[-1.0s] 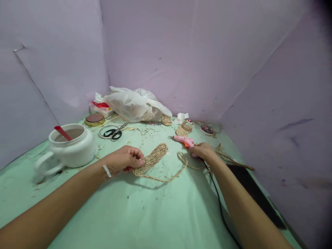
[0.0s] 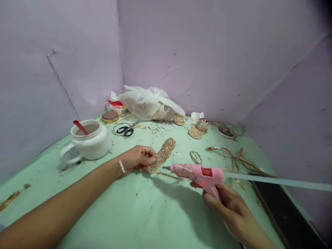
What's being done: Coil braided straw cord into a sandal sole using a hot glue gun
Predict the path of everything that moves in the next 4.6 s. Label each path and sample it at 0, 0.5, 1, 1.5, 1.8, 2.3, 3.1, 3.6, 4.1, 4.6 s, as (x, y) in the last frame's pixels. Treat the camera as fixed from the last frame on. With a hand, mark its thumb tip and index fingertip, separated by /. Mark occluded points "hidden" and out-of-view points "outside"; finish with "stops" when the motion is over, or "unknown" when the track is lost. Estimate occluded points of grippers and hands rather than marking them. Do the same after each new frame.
pink hot glue gun: (202, 176) (200, 174) (198, 175) (195, 177) (200, 174) (203, 173) (210, 170) (209, 170) (211, 171) (208, 173)
right hand: (203, 191)/(196, 182) (200, 190)/(193, 176) (199, 192)/(193, 182) (196, 193)/(190, 181) (199, 190)/(194, 181) (202, 188)/(196, 179) (207, 185)/(202, 183) (207, 185)/(200, 182) (207, 185)/(199, 172) (206, 187)/(197, 175)

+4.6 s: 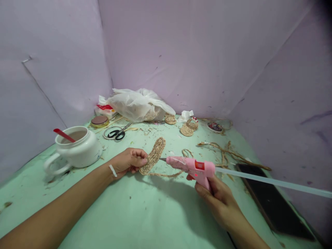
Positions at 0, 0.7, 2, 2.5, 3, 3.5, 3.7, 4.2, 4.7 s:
coiled straw sandal sole: (154, 156) (154, 157) hidden (154, 160) (155, 162) (153, 163) (154, 165) (155, 175) (156, 174)
pink hot glue gun: (196, 169) (200, 167) (203, 165) (205, 164) (208, 157) (196, 138) (194, 138) (198, 142) (198, 142)
right hand: (196, 183)/(188, 172) (198, 181)/(192, 174) (200, 179)/(196, 177) (201, 178)/(199, 177) (206, 172)/(203, 171) (197, 139)/(195, 141) (196, 144)/(198, 145) (158, 194)/(156, 195) (158, 187)/(158, 193)

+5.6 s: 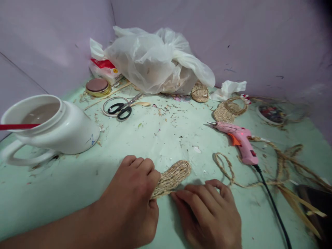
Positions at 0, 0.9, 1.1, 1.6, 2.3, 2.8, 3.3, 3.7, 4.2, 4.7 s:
coiled straw sandal sole: (168, 181) (169, 179) (169, 179) (169, 179) (169, 179) (171, 178) (174, 180) (176, 179) stops
left hand: (147, 201)/(155, 196) (157, 192)/(157, 190) (156, 190)/(159, 184) (156, 191)/(158, 187) (166, 194)/(165, 183) (175, 194)/(171, 183) (169, 189)/(176, 180) (170, 188)/(172, 184) (169, 188)/(169, 185) (169, 187)/(169, 187)
right hand: (180, 193)/(177, 195) (186, 193)/(185, 188) (192, 191)/(187, 189) (193, 192)/(187, 189) (188, 183)/(188, 189) (192, 184)/(188, 182) (190, 188)/(189, 190) (194, 189)/(191, 192) (194, 186)/(192, 193) (192, 182)/(192, 188)

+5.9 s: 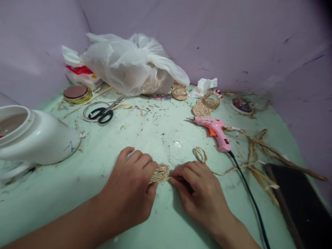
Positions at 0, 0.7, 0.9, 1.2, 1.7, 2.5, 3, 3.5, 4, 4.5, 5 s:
coiled straw sandal sole: (160, 174) (160, 174) (157, 175) (140, 182) (140, 182) (141, 181) (140, 182) (148, 176) (147, 180) (147, 179) (140, 181)
left hand: (154, 182)/(158, 178) (153, 183)/(158, 180) (157, 182)/(158, 171) (130, 185)/(137, 169) (132, 185)/(129, 187) (135, 185)/(137, 189) (134, 187)/(138, 188) (143, 181)/(136, 185) (141, 186)/(140, 184) (141, 186)/(143, 182) (137, 191)/(144, 178)
right hand: (174, 178)/(171, 179) (176, 174)/(173, 176) (178, 180)/(172, 172) (159, 189)/(153, 181) (149, 185)/(137, 179) (150, 184)/(136, 184) (150, 186)/(136, 179) (158, 182)/(152, 182) (161, 185)/(155, 190) (157, 185)/(154, 188) (152, 189)/(148, 189)

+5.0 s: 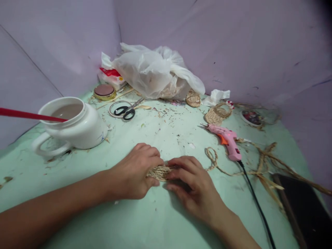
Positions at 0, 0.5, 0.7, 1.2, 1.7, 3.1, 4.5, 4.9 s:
coiled straw sandal sole: (161, 172) (161, 172) (160, 171) (160, 174) (162, 170) (164, 170) (164, 173) (166, 177)
left hand: (158, 181)/(164, 170) (159, 176)/(163, 176) (156, 182)/(166, 170) (157, 178)/(163, 173) (161, 176)/(162, 175) (162, 175)/(163, 174) (149, 156)/(149, 153) (147, 178)/(151, 169)
right hand: (172, 180)/(169, 179) (170, 176)/(166, 181) (167, 182)/(165, 177) (171, 180)/(162, 176) (171, 174)/(163, 172) (171, 176)/(163, 171) (195, 167)/(188, 157) (182, 183)/(181, 173)

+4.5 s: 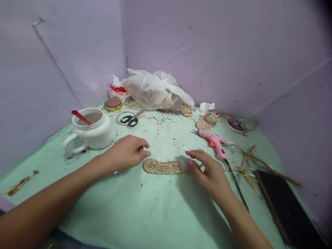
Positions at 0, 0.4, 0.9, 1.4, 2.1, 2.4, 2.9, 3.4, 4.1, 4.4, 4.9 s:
coiled straw sandal sole: (163, 167) (164, 170) (178, 151) (171, 145) (172, 159) (173, 159) (173, 159) (173, 159) (175, 159) (173, 160) (171, 157)
left hand: (151, 152)/(150, 152) (149, 171)/(152, 165) (169, 165)/(167, 155) (181, 160)/(174, 163) (170, 151)/(164, 164) (161, 147)/(149, 154) (181, 191)/(166, 200) (164, 202)/(149, 201) (162, 156)/(170, 156) (167, 159)/(172, 159) (169, 161)/(171, 156)
right hand: (187, 162)/(182, 155) (178, 176)/(177, 168) (185, 162)/(188, 161) (179, 173)/(176, 165) (180, 167)/(176, 162) (189, 165)/(183, 164) (171, 189)/(172, 193) (165, 200)/(165, 201) (182, 167)/(184, 160) (177, 167)/(177, 164) (178, 167)/(172, 159)

